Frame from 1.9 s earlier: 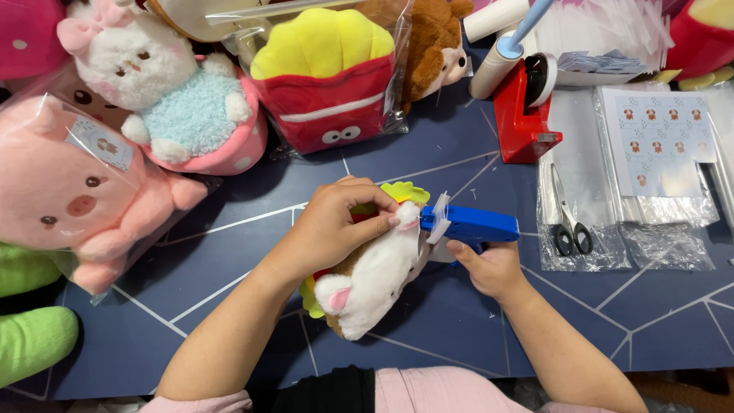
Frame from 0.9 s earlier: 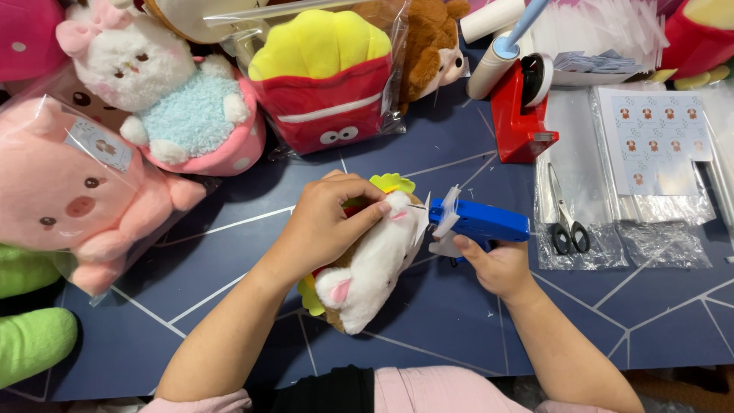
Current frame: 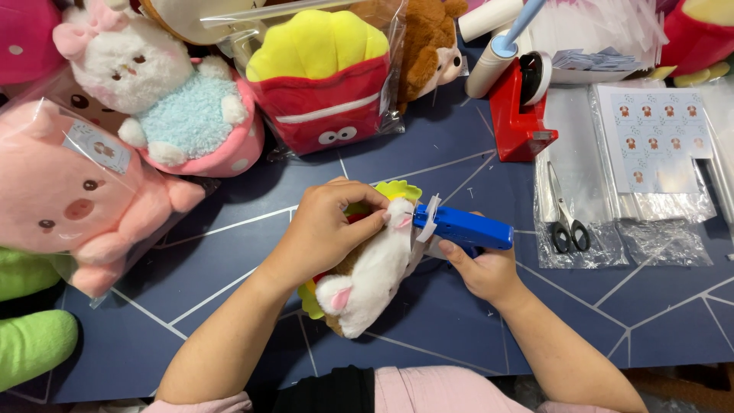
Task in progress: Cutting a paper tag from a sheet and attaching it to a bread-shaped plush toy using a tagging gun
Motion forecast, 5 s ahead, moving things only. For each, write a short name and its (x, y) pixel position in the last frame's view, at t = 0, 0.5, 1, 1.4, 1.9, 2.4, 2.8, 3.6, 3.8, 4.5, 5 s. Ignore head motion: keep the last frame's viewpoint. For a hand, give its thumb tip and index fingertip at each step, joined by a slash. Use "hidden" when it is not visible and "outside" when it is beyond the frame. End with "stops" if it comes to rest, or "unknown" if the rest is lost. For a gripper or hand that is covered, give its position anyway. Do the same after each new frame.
white bread-shaped sandwich plush: (366, 264) (365, 267) (362, 278) (363, 280) (363, 279) (367, 284) (369, 289) (367, 293) (367, 293) (365, 294) (360, 285)
blue tagging gun: (462, 229) (464, 234) (457, 243) (459, 244) (460, 242) (463, 247) (462, 245) (457, 244) (456, 245) (451, 247) (447, 236)
white paper tag: (413, 227) (414, 236) (412, 261) (416, 262) (416, 259) (419, 257) (422, 260) (414, 255) (413, 253) hidden hidden
left hand: (380, 215)/(387, 212) (389, 222)/(394, 217) (395, 244)/(393, 242) (398, 246)/(396, 242) (397, 244)/(400, 239) (404, 250)/(405, 245) (407, 251)/(408, 244) (406, 238)/(404, 242) (405, 235)/(401, 240) (400, 228)/(387, 239) (389, 221)/(380, 230)
right hand: (435, 235)/(444, 241) (437, 241)/(444, 247) (444, 265)/(441, 270) (424, 259)/(434, 280) (425, 255)/(437, 280) (422, 265)/(437, 286) (430, 266)/(442, 287) (427, 260)/(438, 284) (427, 260)/(434, 284) (418, 268)/(410, 266) (429, 250)/(413, 246)

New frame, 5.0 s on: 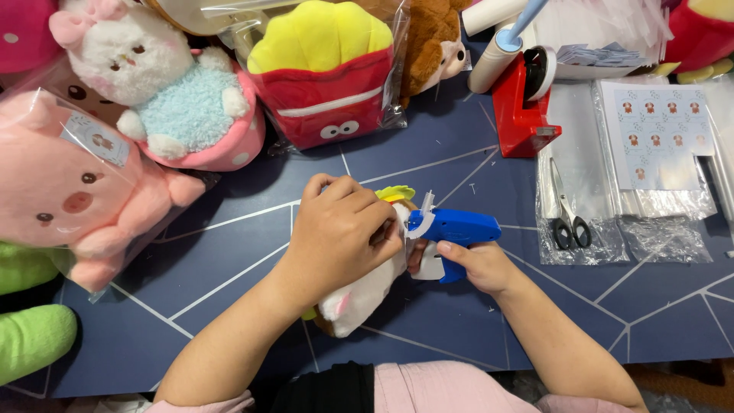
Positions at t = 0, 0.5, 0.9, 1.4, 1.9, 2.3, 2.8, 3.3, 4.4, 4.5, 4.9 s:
white bread-shaped sandwich plush: (362, 280) (352, 259) (338, 240) (341, 235) (343, 202) (340, 188) stops
blue tagging gun: (451, 232) (447, 226) (478, 192) (480, 193) (484, 190) (492, 193) (497, 214) (494, 215) (503, 208) (509, 208) (510, 189)
white paper tag: hidden (400, 236) (434, 182) (433, 180) (434, 184) (438, 184) (447, 214) (450, 232) (451, 234) (452, 234) (457, 228)
left hand: (393, 216)/(384, 226) (377, 230)/(394, 188) (332, 202)/(343, 175) (342, 181)/(342, 176) (316, 148)/(323, 134) (450, 237)/(432, 197) (446, 221)/(442, 191) (436, 216)/(443, 209) (443, 213)/(443, 215) stops
right hand: (432, 246)/(416, 241) (424, 235)/(412, 229) (469, 190)/(455, 198) (473, 191)/(454, 199) (484, 185)/(474, 178) (490, 194)/(489, 181) (478, 213)/(486, 207) (482, 216)/(492, 203) (499, 196)/(509, 192) (504, 195)/(516, 195) (511, 197)/(528, 169)

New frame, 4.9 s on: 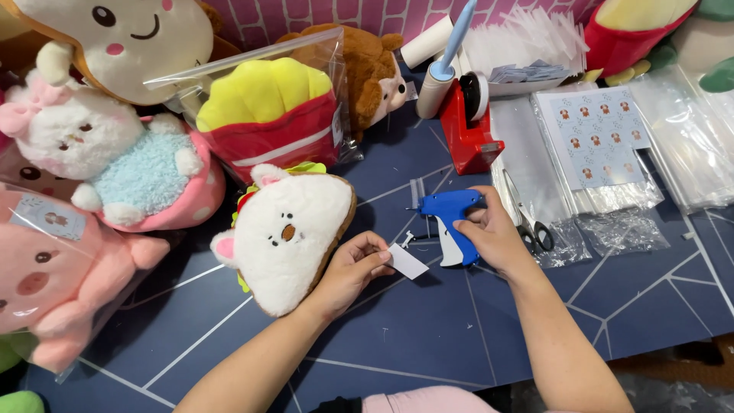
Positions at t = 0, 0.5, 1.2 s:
right hand: (455, 223)/(466, 194) (489, 220)/(499, 203) (536, 249)/(546, 251)

